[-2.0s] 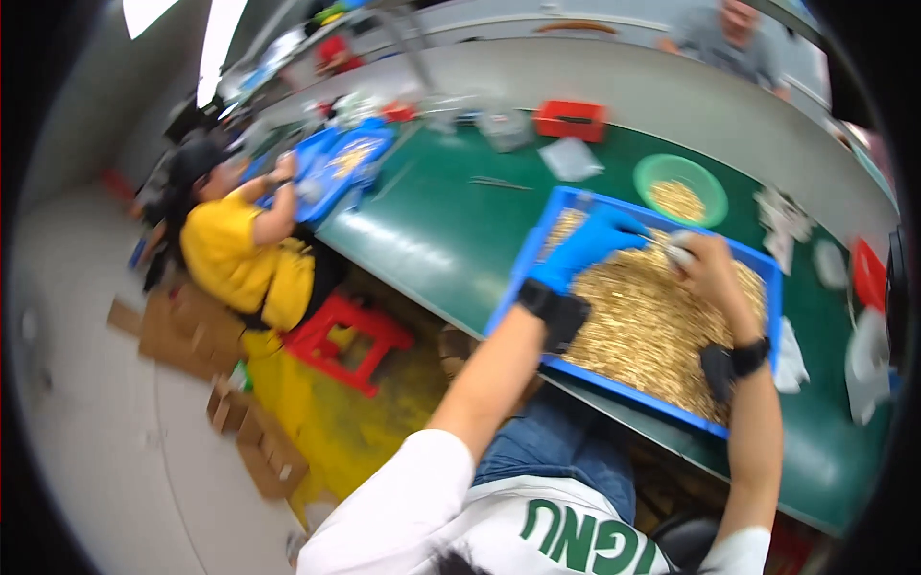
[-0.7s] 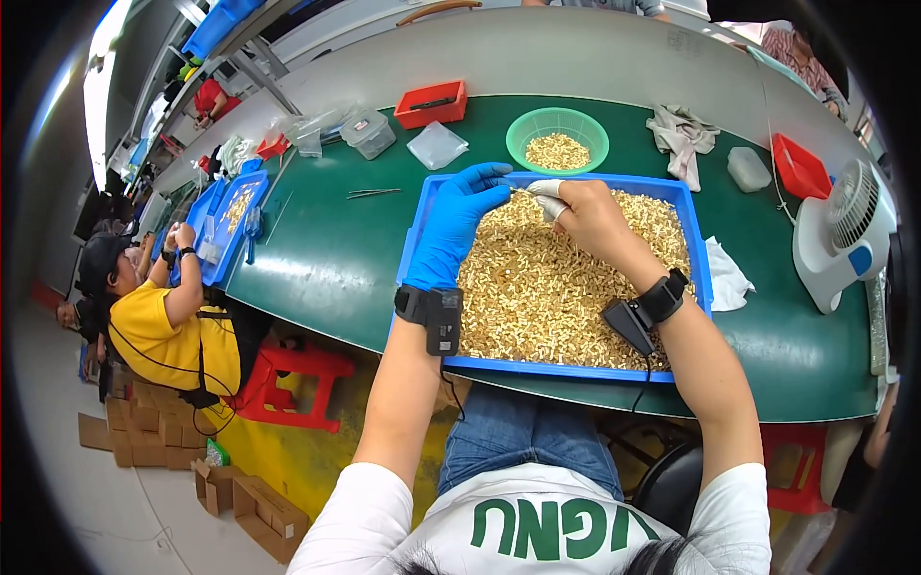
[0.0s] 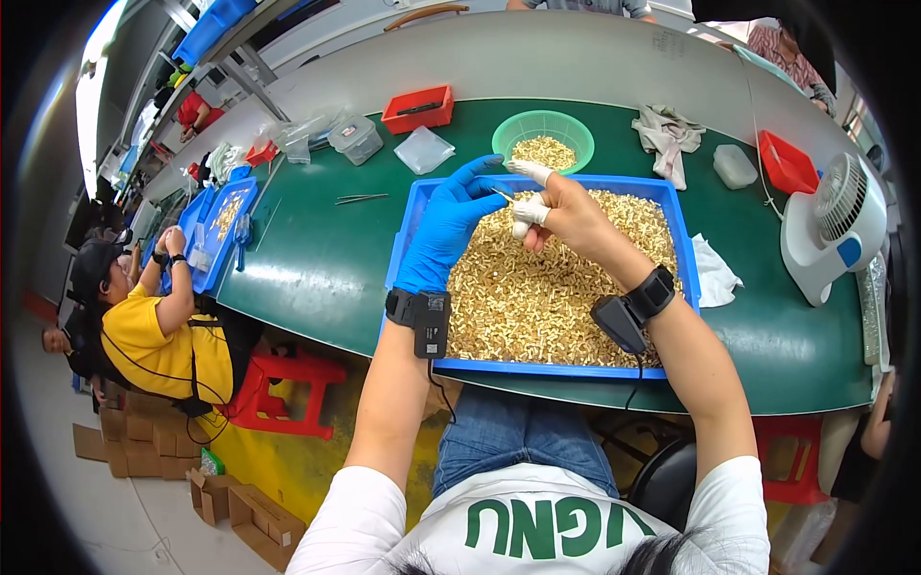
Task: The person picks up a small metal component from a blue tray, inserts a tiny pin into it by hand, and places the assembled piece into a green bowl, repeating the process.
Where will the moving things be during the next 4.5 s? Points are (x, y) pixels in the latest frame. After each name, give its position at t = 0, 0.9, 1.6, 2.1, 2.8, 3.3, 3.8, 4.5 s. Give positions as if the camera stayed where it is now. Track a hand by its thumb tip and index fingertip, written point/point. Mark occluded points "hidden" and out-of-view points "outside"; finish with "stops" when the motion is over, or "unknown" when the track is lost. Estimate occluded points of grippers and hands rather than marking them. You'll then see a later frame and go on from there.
thin metal pin tool: (502, 194) hidden (528, 185) (505, 189) (512, 194) (506, 184) (511, 192) (503, 199)
left hand: (505, 196)/(504, 163) (455, 174)/(460, 178) (501, 214)/(497, 206) (492, 202)/(498, 198) (494, 201)/(502, 192) (490, 191)/(493, 169) (494, 194)/(494, 171) (508, 206)/(511, 178)
right hand: (520, 205)/(512, 173) (542, 207)/(541, 212) (541, 197)/(537, 199) (533, 198)/(524, 187) (532, 204)/(527, 194) (523, 199)/(516, 197) (528, 204)/(524, 198) (519, 214)/(512, 213)

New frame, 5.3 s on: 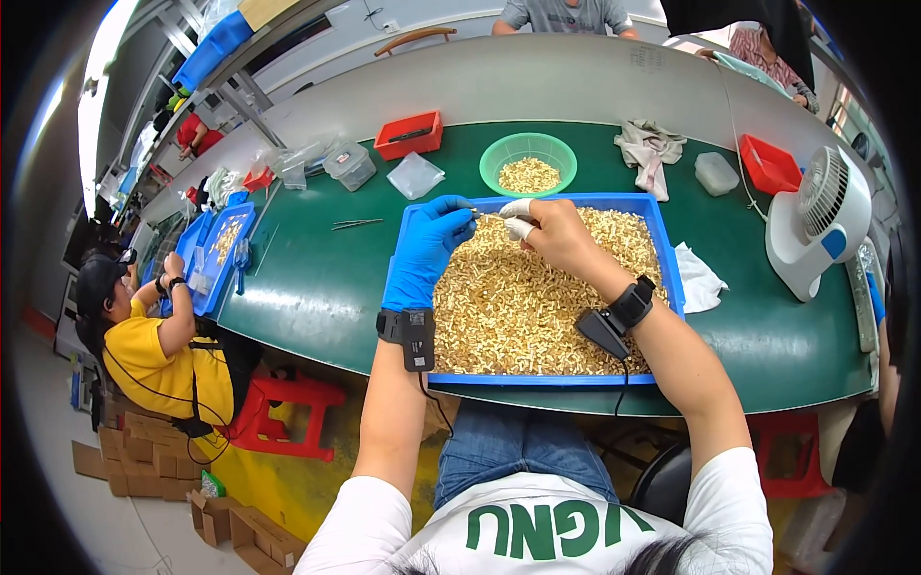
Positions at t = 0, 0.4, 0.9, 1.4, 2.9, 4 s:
left hand: (466, 211)/(471, 207) (469, 213)/(472, 207) (489, 220)/(490, 212) (480, 212)/(485, 201) (436, 192)/(444, 194) (469, 231)/(469, 229)
right hand: (511, 221)/(505, 214) (509, 218)/(505, 210) (520, 219)/(515, 218) (505, 217)/(502, 224) (528, 211)/(530, 216) (511, 224)/(508, 219)

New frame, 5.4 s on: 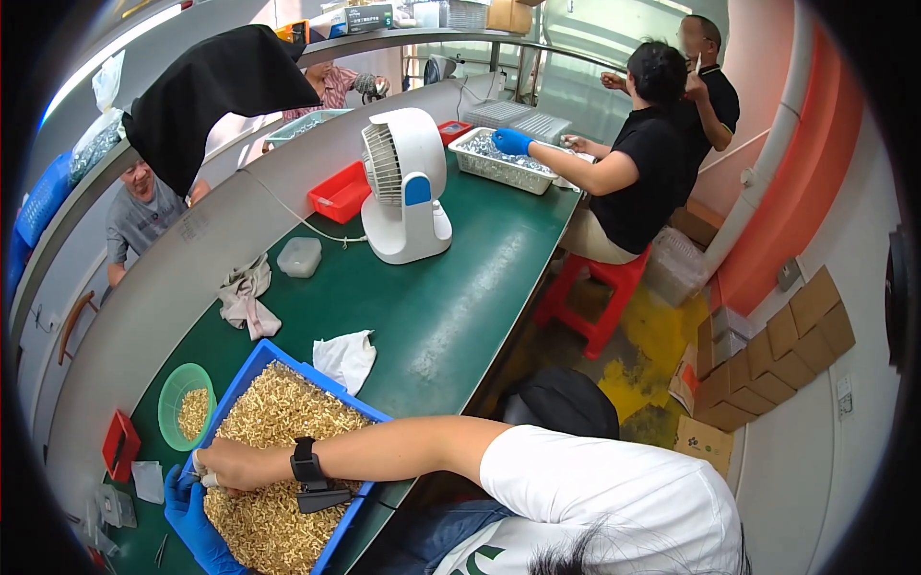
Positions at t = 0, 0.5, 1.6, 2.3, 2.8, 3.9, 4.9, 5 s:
left hand: (194, 483)/(185, 469) (227, 512)/(219, 506) (181, 490)/(177, 478) (186, 492)/(183, 482) (189, 492)/(188, 484) (192, 470)/(186, 453) (167, 469)/(163, 457) (151, 471)/(152, 457)
right hand: (210, 484)/(208, 480) (205, 481)/(200, 477) (208, 475)/(208, 473) (214, 477)/(210, 476) (214, 475)/(214, 473) (214, 465)/(208, 465) (196, 482)/(197, 483) (194, 495)/(199, 499)

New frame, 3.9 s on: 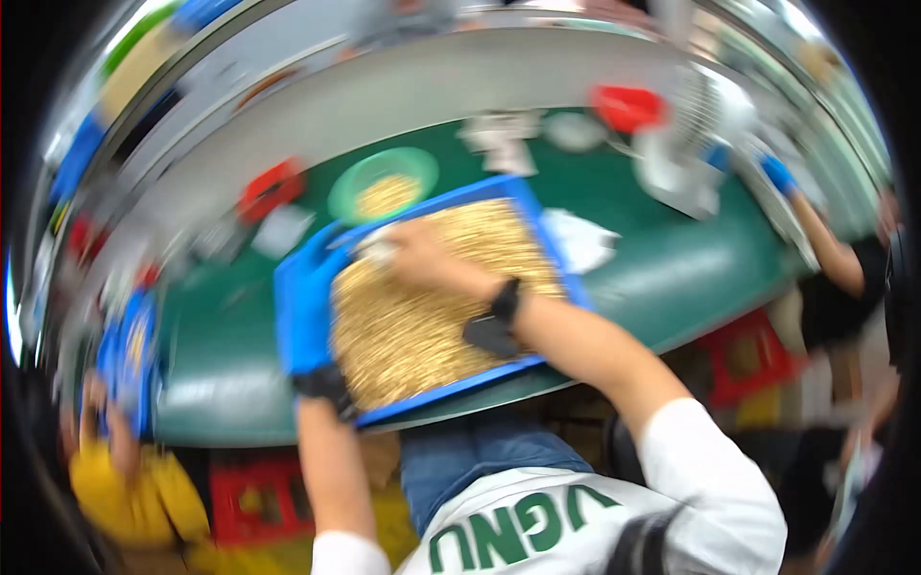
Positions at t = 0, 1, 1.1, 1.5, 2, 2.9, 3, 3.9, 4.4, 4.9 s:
left hand: (341, 251)/(343, 233) (308, 238)/(311, 225) (283, 233)/(293, 222) (288, 252)/(301, 241) (278, 256)/(293, 244) (338, 253)/(346, 256) (337, 254)/(345, 256) (343, 258)/(350, 260) stops
right hand: (368, 259)/(360, 255) (336, 264)/(336, 265) (325, 275)/(326, 281) (336, 265)/(340, 266) (329, 266)/(331, 275) (356, 254)/(362, 261) (358, 257)/(363, 261) (365, 258)/(366, 251) (367, 253)/(363, 240) (370, 261)/(369, 257)

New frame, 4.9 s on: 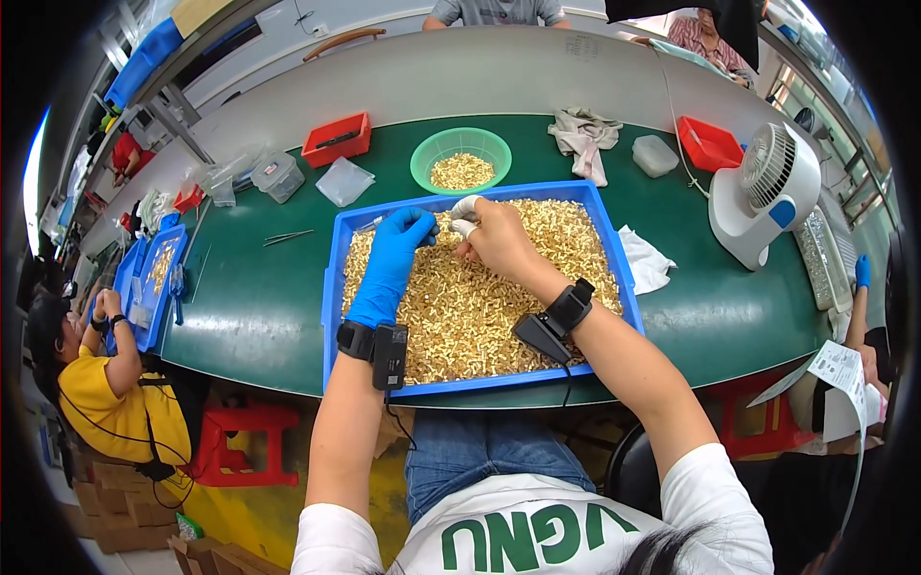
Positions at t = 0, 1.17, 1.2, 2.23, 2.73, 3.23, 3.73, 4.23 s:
left hand: (430, 216)/(436, 221) (402, 208)/(406, 214) (409, 208)/(413, 214) (409, 232)/(412, 225) (398, 218)/(402, 214) (392, 213)/(396, 208) (411, 224)/(418, 217) (427, 218)/(427, 208)
right hand: (455, 225)/(454, 221) (479, 196)/(485, 190) (480, 188)/(486, 181) (453, 208)/(456, 208) (442, 227)/(440, 222) (445, 227)/(444, 223) (443, 230)/(443, 229) (463, 223)/(459, 217)

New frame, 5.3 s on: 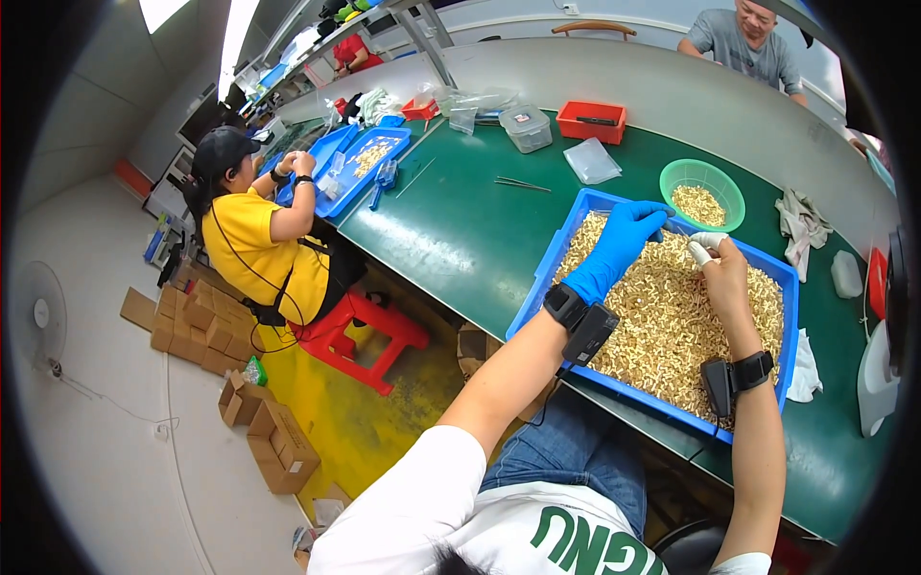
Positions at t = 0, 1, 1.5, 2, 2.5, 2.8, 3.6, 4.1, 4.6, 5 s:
left hand: (666, 220)/(672, 216) (666, 227)/(671, 221) (668, 229)/(672, 217) (669, 234)/(675, 212) (677, 238)/(682, 219) (674, 235)/(680, 216) (659, 229)/(666, 226) (618, 190)/(620, 204) (642, 208)/(643, 217) (645, 207)/(648, 215)
right hand: (694, 247)/(694, 241) (692, 251)/(693, 244) (692, 252)/(693, 245) (692, 250)/(688, 243) (684, 255)/(686, 241) (679, 252)/(679, 236) (668, 248)/(670, 243) (686, 254)/(688, 258) (690, 256)/(693, 258) (677, 206)/(680, 205)

